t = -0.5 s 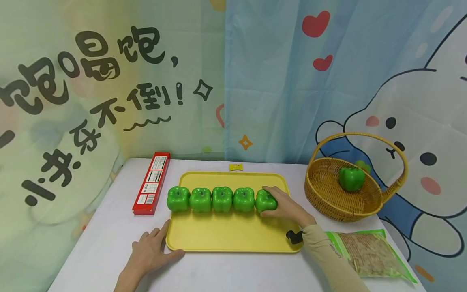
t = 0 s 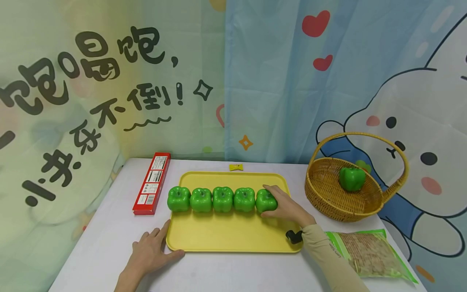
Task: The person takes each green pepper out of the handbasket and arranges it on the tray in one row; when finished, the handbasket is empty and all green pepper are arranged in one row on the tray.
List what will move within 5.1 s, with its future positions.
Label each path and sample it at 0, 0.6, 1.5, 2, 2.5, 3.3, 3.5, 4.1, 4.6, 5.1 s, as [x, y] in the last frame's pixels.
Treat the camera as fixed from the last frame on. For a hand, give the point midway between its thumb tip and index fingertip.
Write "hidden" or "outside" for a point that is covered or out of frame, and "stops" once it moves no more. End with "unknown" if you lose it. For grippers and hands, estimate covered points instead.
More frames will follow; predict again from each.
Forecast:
green bell pepper: [352, 178] [352, 178] [352, 178] [350, 179] [351, 179] [350, 179] [350, 179] [346, 173] [331, 175] [304, 189]
right hand: [267, 198] [282, 195] [333, 171] [347, 166] [354, 167] [350, 169] [351, 170] [348, 168] [337, 176] [310, 190]

